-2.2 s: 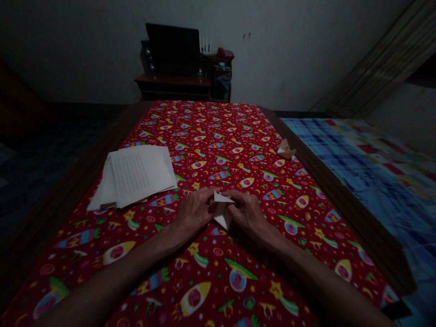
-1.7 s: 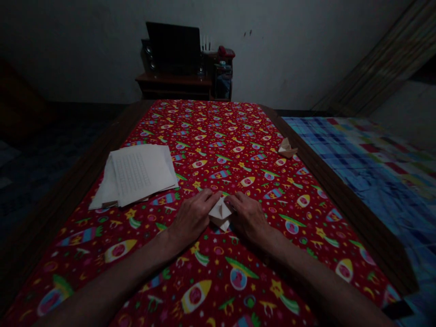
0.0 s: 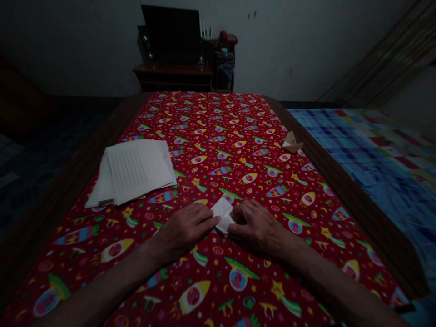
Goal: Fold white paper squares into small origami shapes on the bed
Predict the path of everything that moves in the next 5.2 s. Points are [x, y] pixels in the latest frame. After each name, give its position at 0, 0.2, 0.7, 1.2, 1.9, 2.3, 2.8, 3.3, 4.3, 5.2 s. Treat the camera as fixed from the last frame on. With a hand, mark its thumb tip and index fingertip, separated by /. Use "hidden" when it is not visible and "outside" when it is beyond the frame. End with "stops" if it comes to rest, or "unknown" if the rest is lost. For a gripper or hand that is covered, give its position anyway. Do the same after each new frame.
left hand: [210, 227]/[221, 221] [212, 227]/[221, 221] [215, 224]/[221, 219] [213, 211]/[208, 217] [210, 208]/[208, 210] [217, 227]/[229, 208] [220, 233]/[229, 213] [201, 233]/[211, 214] [217, 202]/[214, 204] [214, 201]/[213, 200]
right hand: [233, 231]/[228, 229] [232, 232]/[229, 230] [234, 225]/[227, 219] [230, 207]/[232, 213] [229, 206]/[234, 209] [229, 206]/[234, 210] [235, 217]/[226, 207] [241, 237]/[232, 215] [234, 204]/[236, 209] [224, 207]/[220, 204]

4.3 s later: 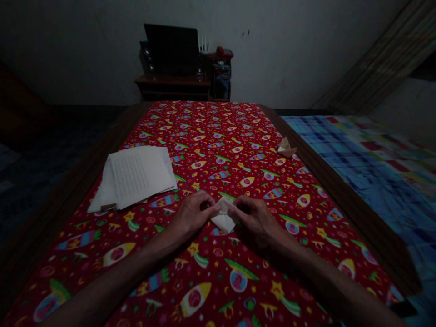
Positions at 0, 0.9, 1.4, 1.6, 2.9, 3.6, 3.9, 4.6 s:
white origami paper boat: [224, 215] [215, 221] [216, 218] [215, 219] [214, 211] [212, 211] [213, 211] [212, 206]
left hand: [216, 205]/[214, 207] [214, 204]/[213, 203] [203, 232]/[217, 231] [206, 234]/[218, 234] [205, 222]/[206, 224] [202, 216]/[200, 220] [204, 217]/[207, 212] [212, 238]/[218, 217]
right hand: [232, 207]/[235, 212] [224, 210]/[219, 208] [227, 217]/[219, 217] [226, 217]/[219, 215] [225, 216]/[224, 219] [223, 210]/[228, 215] [222, 209]/[229, 214] [222, 238]/[211, 214]

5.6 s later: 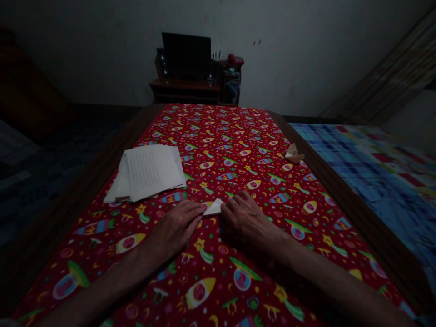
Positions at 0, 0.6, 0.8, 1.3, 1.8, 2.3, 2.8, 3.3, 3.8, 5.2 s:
white origami paper boat: [215, 208] [220, 199] [222, 199] [224, 199] [222, 205] [225, 205] stops
left hand: [201, 217]/[209, 209] [220, 204]/[225, 186] [215, 205]/[224, 189] [215, 203]/[224, 193] [214, 205]/[221, 203] [215, 215]/[226, 207] [215, 223]/[230, 215] [218, 222]/[230, 222] [219, 225]/[233, 219] [223, 200]/[223, 203]
right hand: [226, 215]/[224, 212] [228, 205]/[227, 207] [230, 203]/[228, 206] [226, 203]/[225, 200] [232, 206]/[230, 207] [237, 219]/[229, 212] [235, 219]/[230, 215] [229, 207]/[233, 205] [224, 194]/[231, 196] [227, 201]/[229, 205]

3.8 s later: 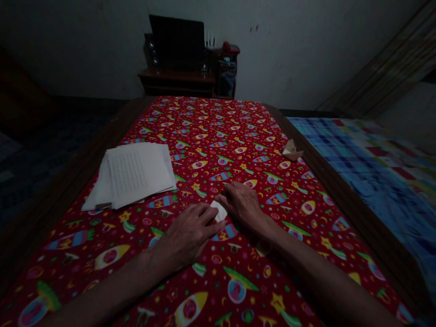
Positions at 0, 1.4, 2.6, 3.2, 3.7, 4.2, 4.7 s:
left hand: [212, 231]/[228, 224] [216, 205]/[216, 208] [214, 207]/[216, 210] [204, 206]/[207, 208] [208, 218]/[208, 221] [216, 222]/[217, 219] [215, 214]/[218, 217]
right hand: [218, 197]/[226, 198] [220, 206]/[223, 209] [222, 210]/[220, 209] [235, 206]/[234, 210] [235, 218]/[233, 218] [234, 221]/[231, 220] [231, 222]/[228, 222]

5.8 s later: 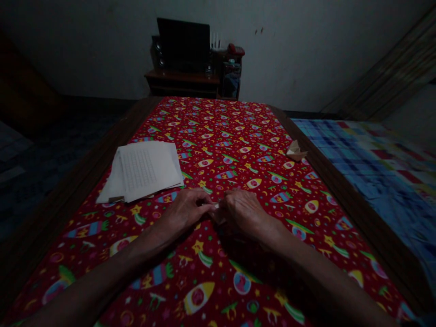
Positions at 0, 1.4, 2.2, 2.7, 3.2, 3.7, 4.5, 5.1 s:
white origami paper boat: [217, 213] [222, 191] [218, 193] [264, 154] [299, 148] stops
left hand: [213, 206]/[212, 209] [218, 197]/[219, 195] [217, 194]/[219, 199] [213, 194]/[218, 190] [214, 196]/[217, 194] [213, 196]/[217, 196] stops
right hand: [223, 210]/[225, 211] [225, 190]/[217, 198] [222, 193]/[216, 201] [273, 152]/[268, 159] [305, 141]/[306, 145] [308, 142]/[309, 143] [304, 142]/[305, 143] [298, 143]/[304, 145]

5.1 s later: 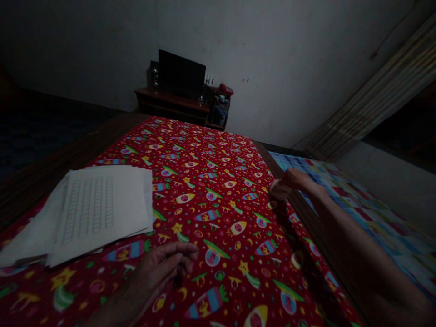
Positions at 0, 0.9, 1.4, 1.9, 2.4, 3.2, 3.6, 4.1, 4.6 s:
white printed paper sheet: [101, 208] [101, 208] [101, 208] [101, 208] [101, 208] [101, 208] [103, 205] [106, 207] [197, 251]
left hand: [188, 256]/[195, 252] [189, 256]/[194, 252] [189, 256]/[195, 252] [188, 255]/[195, 251] [188, 255]/[195, 251] [139, 238]/[154, 221] [113, 238]/[121, 217] [117, 237]/[119, 238] [193, 305]/[198, 297]
right hand: [280, 182]/[284, 184] [278, 181]/[279, 178] [274, 182]/[277, 180] [272, 186]/[276, 186] unknown

